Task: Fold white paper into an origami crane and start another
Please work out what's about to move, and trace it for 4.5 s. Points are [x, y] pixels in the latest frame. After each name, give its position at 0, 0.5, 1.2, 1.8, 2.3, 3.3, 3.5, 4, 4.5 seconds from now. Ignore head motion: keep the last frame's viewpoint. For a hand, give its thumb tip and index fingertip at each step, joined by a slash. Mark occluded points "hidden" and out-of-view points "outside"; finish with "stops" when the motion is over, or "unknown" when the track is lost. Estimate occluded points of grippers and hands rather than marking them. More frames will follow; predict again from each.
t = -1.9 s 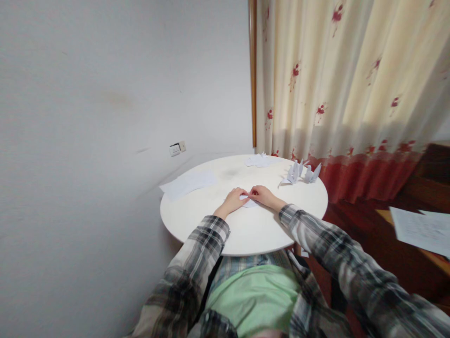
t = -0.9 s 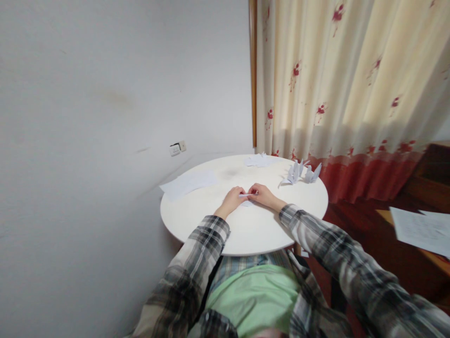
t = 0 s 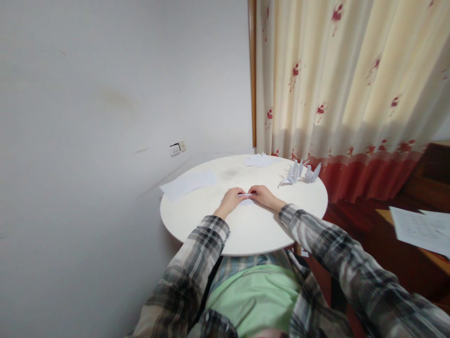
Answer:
partly folded white origami paper: [247, 199] [247, 199] [246, 198] [246, 196] [246, 196] [248, 192] stops
left hand: [248, 196]/[246, 197] [246, 196]/[246, 196] [245, 195]/[245, 195] [243, 192]/[244, 193] [242, 192]/[243, 192] [241, 195]/[248, 186] [239, 194]/[247, 187] [237, 194]/[245, 187] [240, 191]/[244, 189]
right hand: [249, 196]/[248, 196] [250, 196]/[248, 195] [251, 195]/[250, 195] [254, 192]/[251, 191] [254, 191]/[251, 191] [254, 189]/[251, 188] [254, 189]/[249, 187] [248, 193]/[248, 188] [253, 190]/[249, 189]

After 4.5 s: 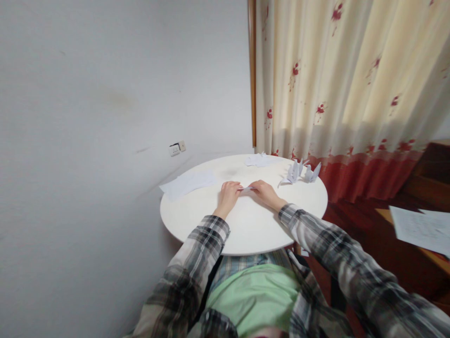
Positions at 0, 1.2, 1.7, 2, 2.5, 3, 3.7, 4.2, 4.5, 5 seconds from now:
partly folded white origami paper: [246, 190] [250, 194] [247, 195] [247, 195] [247, 194] [245, 194] [245, 197] [247, 200] [244, 202] [247, 194]
left hand: [240, 191]/[244, 188] [249, 198]/[249, 198] [246, 196]/[246, 197] [245, 197]/[244, 198] [244, 196]/[244, 196] [242, 197]/[240, 197] [239, 194]/[240, 194] [247, 198]/[245, 196] stops
right hand: [252, 189]/[249, 189] [256, 193]/[251, 192] [250, 196]/[249, 196] [252, 194]/[250, 196] [252, 195]/[247, 192] [254, 196]/[247, 196] [256, 198]/[249, 199] [259, 192]/[254, 190] [260, 196]/[249, 196] [253, 200]/[246, 200]

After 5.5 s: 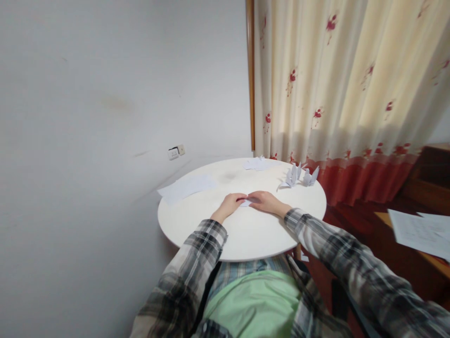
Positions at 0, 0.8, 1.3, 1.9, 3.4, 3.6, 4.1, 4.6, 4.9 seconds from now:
right hand: [251, 205]/[247, 199] [249, 200]/[249, 201] stops

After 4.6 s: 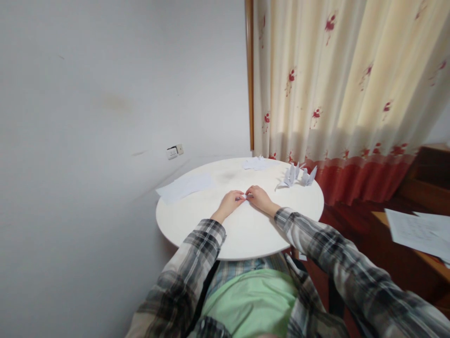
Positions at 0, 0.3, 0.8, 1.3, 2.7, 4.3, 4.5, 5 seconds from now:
left hand: [244, 200]/[245, 201] [243, 200]/[245, 201] [242, 201]/[243, 191] [242, 199]/[243, 199] [239, 194]/[240, 193] [247, 192]/[247, 192] [246, 192]/[246, 190] [246, 191]/[248, 188]
right hand: [248, 198]/[246, 196] [248, 198]/[246, 196] [248, 198]/[246, 196] [248, 199]/[244, 198] [258, 181]/[255, 179] unknown

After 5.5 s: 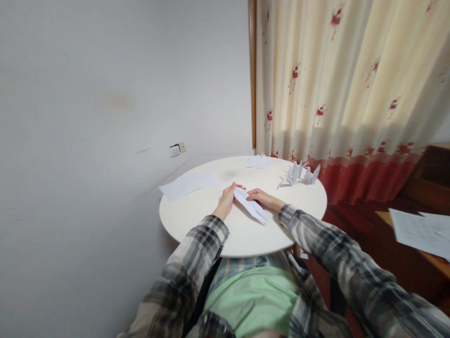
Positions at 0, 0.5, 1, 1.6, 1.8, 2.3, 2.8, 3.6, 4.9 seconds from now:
partly folded white origami paper: [250, 205] [247, 195] [245, 190] [245, 187] [246, 185] [250, 180] [252, 177] [255, 175] [246, 190]
left hand: [237, 182]/[241, 187] [248, 189]/[246, 191] [247, 189]/[243, 193] [247, 190]/[246, 192] [249, 191]/[248, 193] [249, 192]/[247, 196] [251, 194]/[250, 199] [252, 192]/[247, 201] [242, 191]/[241, 186]
right hand: [248, 201]/[251, 201] [246, 192]/[250, 196] [245, 193]/[248, 192] [245, 195]/[247, 190] [246, 195]/[248, 190] [248, 191]/[252, 188] [250, 189]/[254, 186] [253, 185]/[257, 184] [251, 190]/[255, 185]

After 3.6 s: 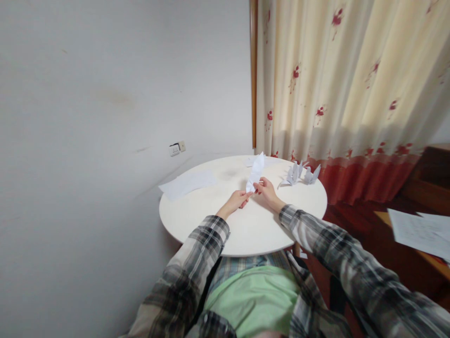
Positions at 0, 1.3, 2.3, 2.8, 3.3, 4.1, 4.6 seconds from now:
partly folded white origami paper: [255, 175] [247, 190] [246, 192] [246, 192] [248, 190] [249, 187] [252, 192]
left hand: [252, 191]/[248, 201] [243, 191]/[242, 186] [242, 193]/[244, 192] [241, 192]/[244, 191] [246, 188]/[245, 186] [245, 188]/[241, 180] [242, 187]/[246, 186]
right hand: [254, 184]/[257, 184] [251, 190]/[255, 184] [253, 191]/[251, 191] [248, 193]/[252, 190] [249, 192]/[252, 189] [251, 189]/[254, 183] [252, 188]/[251, 185]

